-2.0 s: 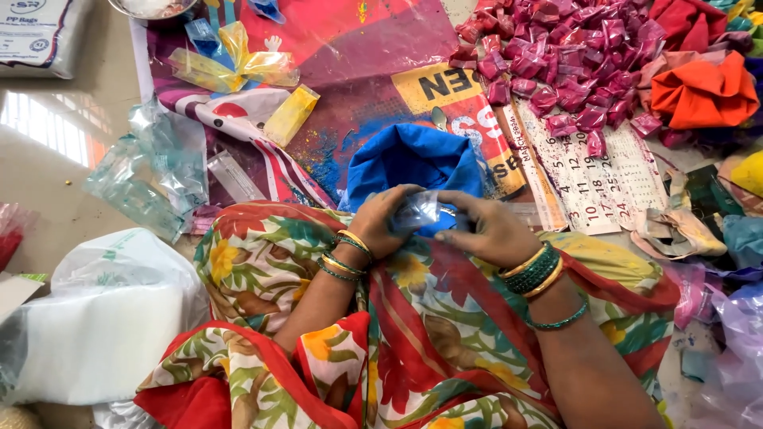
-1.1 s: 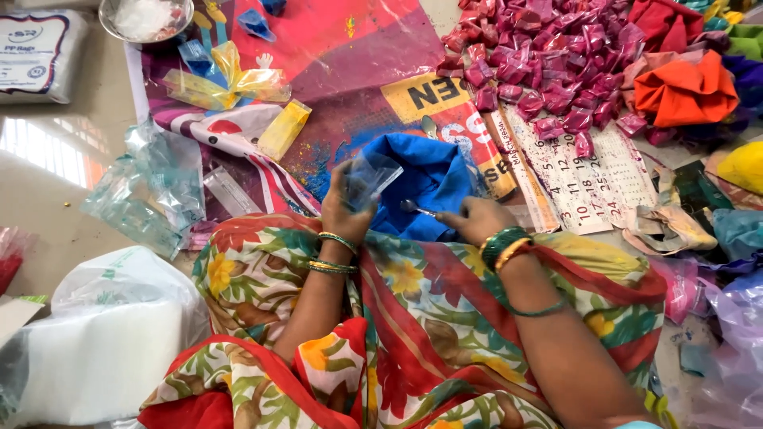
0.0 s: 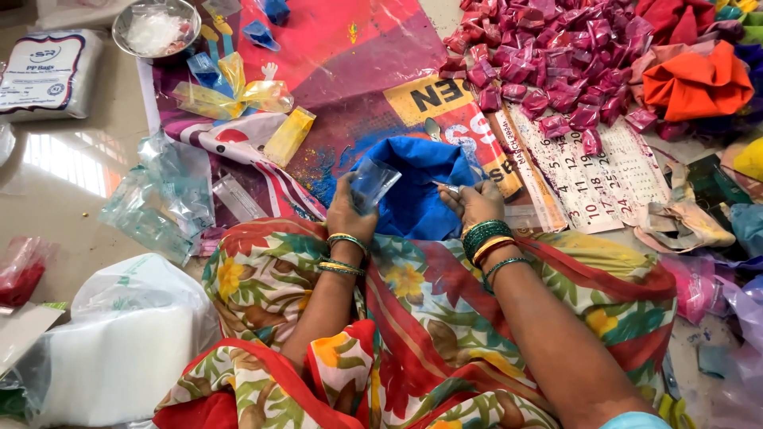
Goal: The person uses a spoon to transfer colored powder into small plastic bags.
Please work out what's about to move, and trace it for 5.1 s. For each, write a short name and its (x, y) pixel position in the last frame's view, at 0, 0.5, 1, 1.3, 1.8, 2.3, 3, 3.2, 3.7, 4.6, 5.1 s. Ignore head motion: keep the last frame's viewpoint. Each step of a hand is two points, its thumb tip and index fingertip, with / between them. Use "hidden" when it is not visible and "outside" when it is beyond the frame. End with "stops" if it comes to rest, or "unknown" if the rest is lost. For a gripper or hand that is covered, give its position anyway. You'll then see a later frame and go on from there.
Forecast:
small metal spoon: (451, 188) (435, 181) (437, 175) (420, 193) (431, 198) (447, 187) (443, 177) (440, 181) (434, 182) (439, 190) (433, 177)
small clear plastic bag: (373, 185) (370, 182) (383, 188) (384, 190) (379, 183) (377, 182) (383, 186) (389, 189) (384, 186) (374, 183) (369, 181)
left hand: (376, 205)/(358, 175) (364, 207)/(351, 173) (372, 214)/(371, 174) (374, 214)/(373, 170) (375, 208)/(362, 165) (374, 208)/(360, 165) (373, 215)/(366, 165) (378, 217)/(372, 165) (397, 217)/(367, 161) (391, 207)/(352, 157) (383, 205)/(345, 156)
right hand: (462, 187)/(468, 186) (466, 187)/(474, 186) (477, 177)/(485, 179) (439, 195)/(434, 194) (461, 197)/(457, 201) (464, 193)/(471, 192) (480, 181)/(491, 181) (476, 182)/(483, 182) (448, 199)/(442, 193) (453, 190)/(461, 190) (466, 189)/(477, 189)

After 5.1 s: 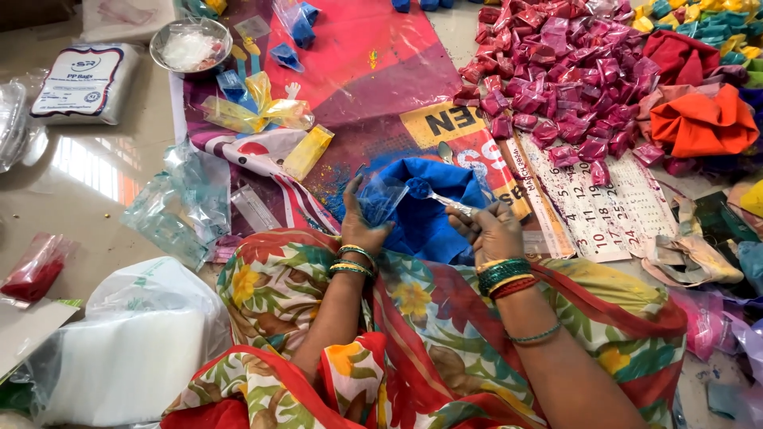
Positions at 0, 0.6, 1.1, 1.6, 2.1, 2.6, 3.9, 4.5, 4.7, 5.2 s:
small metal spoon: (444, 199) (433, 210) (445, 218) (450, 213) (446, 202) (451, 199) hidden hidden (454, 230) (467, 213)
small clear plastic bag: (380, 200) (397, 208) (385, 201) (385, 202) (383, 201) (394, 205) (426, 215) (428, 224) (436, 215) (446, 217)
left hand: (393, 224)/(359, 175) (399, 234)/(379, 178) (394, 225)/(363, 176) (390, 226)/(363, 177) (388, 225)/(359, 178) (392, 227)/(368, 177) (433, 252)/(400, 188) (398, 216)/(423, 215) (388, 212)/(422, 218) (411, 224)/(408, 224)
right hand: (475, 212)/(486, 213) (455, 216)/(455, 214) (471, 215)/(477, 217) (462, 212)/(467, 212) (473, 212)/(483, 212) (482, 206)/(486, 207) (438, 226)/(442, 218) (455, 238)/(451, 228) (464, 226)/(460, 215) (450, 219)/(452, 210)

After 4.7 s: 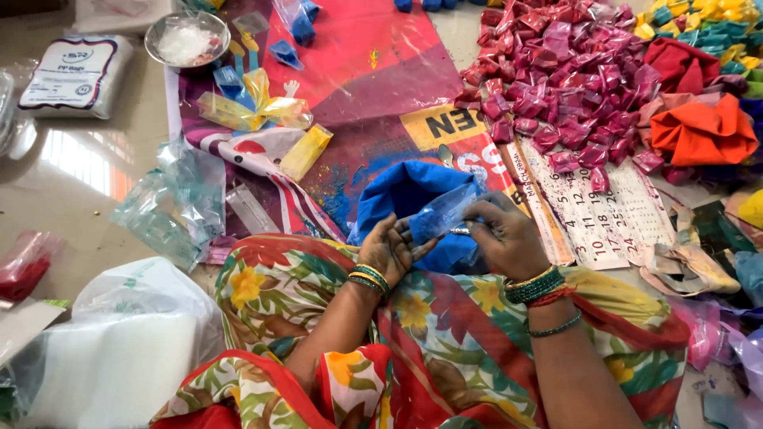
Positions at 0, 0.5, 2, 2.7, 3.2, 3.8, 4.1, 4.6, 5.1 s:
small metal spoon: (460, 230) (474, 213) (451, 225) (466, 224) (445, 209) (450, 200) (440, 208) (425, 217) (442, 202)
small clear plastic bag: (441, 214) (451, 216) (391, 234) (380, 208) (373, 206) (383, 208) (392, 212) (407, 215) (404, 210)
left hand: (392, 210)/(426, 216) (414, 222)/(411, 222) (351, 204)/(378, 215) (341, 200)/(367, 209) (333, 200)/(357, 204) (336, 202)/(363, 208) (337, 202)/(367, 207) (377, 196)/(399, 214) (382, 207)/(394, 211)
right hand: (470, 226)/(467, 215) (457, 218)/(458, 209) (463, 217)/(473, 224) (473, 213)/(472, 218) (468, 215)/(479, 217) (493, 206)/(499, 209) (472, 209)/(476, 213) (440, 225)/(447, 228) (470, 212)/(474, 216)

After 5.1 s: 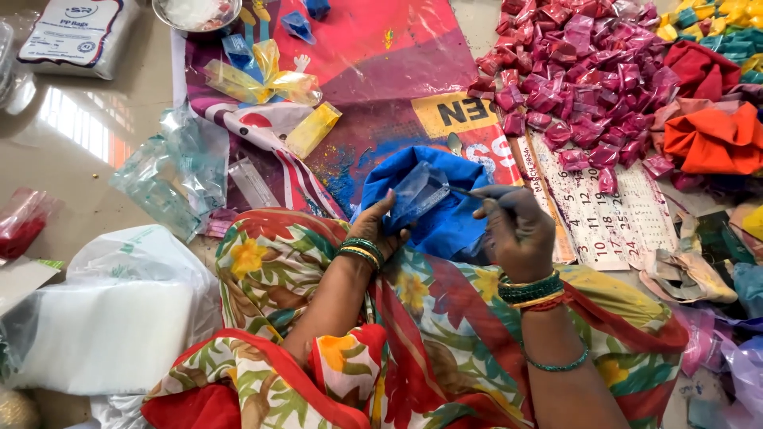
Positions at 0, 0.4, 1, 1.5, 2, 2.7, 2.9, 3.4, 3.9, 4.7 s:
small metal spoon: (459, 191) (476, 197) (458, 218) (457, 209) (476, 186) (448, 215) (470, 188) (454, 222) (456, 215) (456, 215)
small clear plastic bag: (415, 197) (389, 180) (401, 181) (395, 187) (398, 192) (411, 205) (404, 201) (400, 200) (387, 170) hidden
left hand: (393, 192)/(404, 198) (369, 190)/(384, 185) (363, 186)/(378, 175) (355, 185)/(373, 186) (357, 183)/(379, 189) (372, 182)/(396, 191) (370, 181)/(395, 190) (370, 181)/(397, 206) (356, 187)/(365, 194) (362, 190)/(363, 194)
right hand: (488, 204)/(492, 208) (524, 195)/(532, 200) (485, 215)/(484, 218) (484, 214)/(491, 215) (525, 203)/(531, 211) (464, 231)/(470, 235) (503, 215)/(504, 220) (458, 224)/(486, 196) (393, 163)/(398, 158) (408, 135)/(400, 129)

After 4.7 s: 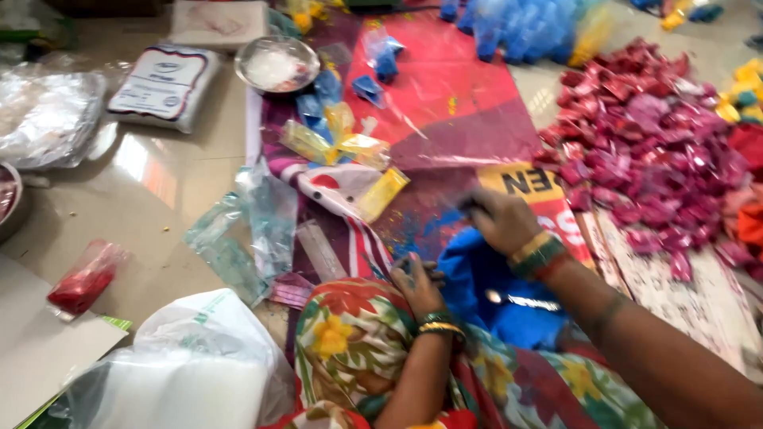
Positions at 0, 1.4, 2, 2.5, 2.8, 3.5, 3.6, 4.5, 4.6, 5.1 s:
small clear plastic bag: hidden hidden (522, 310) (504, 311) (509, 320) (516, 354) (514, 350) (510, 329) (510, 327) (504, 314)
left hand: (414, 255)/(412, 257) (397, 245)/(406, 250) (513, 308)/(511, 292) (487, 277)/(480, 279) (494, 285)/(469, 288) (504, 305)/(490, 292) (505, 304)/(490, 289) (507, 360)/(531, 291) (501, 344)/(530, 292) (495, 326)/(505, 289)
right hand: (473, 211)/(465, 204) (583, 325)/(569, 311) (520, 305)/(526, 308) (505, 316)/(500, 312) (514, 319)/(515, 283) (526, 330)/(519, 317) (521, 333)/(517, 320) (508, 354)/(491, 332) (515, 352)/(496, 336) (521, 345)/(520, 327)

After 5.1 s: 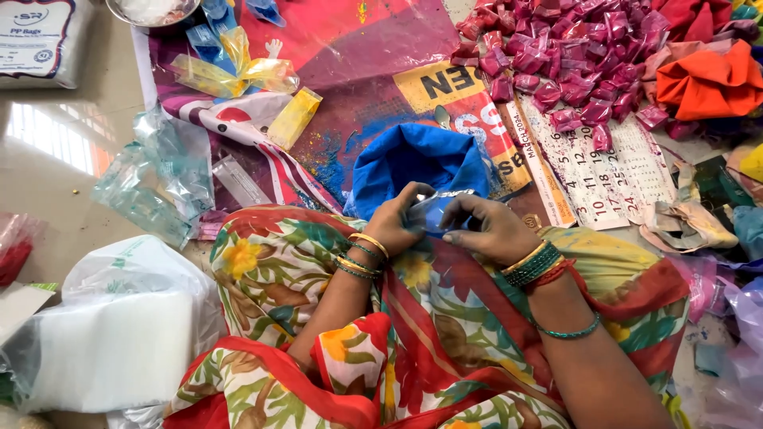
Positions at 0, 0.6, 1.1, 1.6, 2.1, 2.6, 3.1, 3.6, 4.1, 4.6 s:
small metal spoon: (448, 194) (448, 194) (453, 199) (448, 197) (465, 186) (449, 188) (457, 174) (472, 164) (480, 156) (453, 189)
small clear plastic bag: (432, 216) (417, 204) (409, 189) (404, 187) (395, 180) (391, 178) (390, 179) (401, 185) (387, 175) (386, 172)
left hand: (426, 230)/(431, 192) (422, 223)/(426, 189) (413, 208)/(407, 176) (405, 205)/(397, 174) (400, 199)/(386, 170) (395, 195)/(379, 168) (396, 197)/(381, 170) (405, 205)/(393, 169) (402, 196)/(379, 164) (402, 189)/(374, 160)
right hand: (449, 241)/(446, 224) (469, 196)/(472, 188) (463, 201)/(482, 191) (460, 186)/(474, 192) (463, 178)/(468, 181) (457, 180)/(467, 186) (482, 172)/(492, 175) (505, 162)/(513, 167) (492, 164)/(499, 170) (456, 185)/(466, 189)

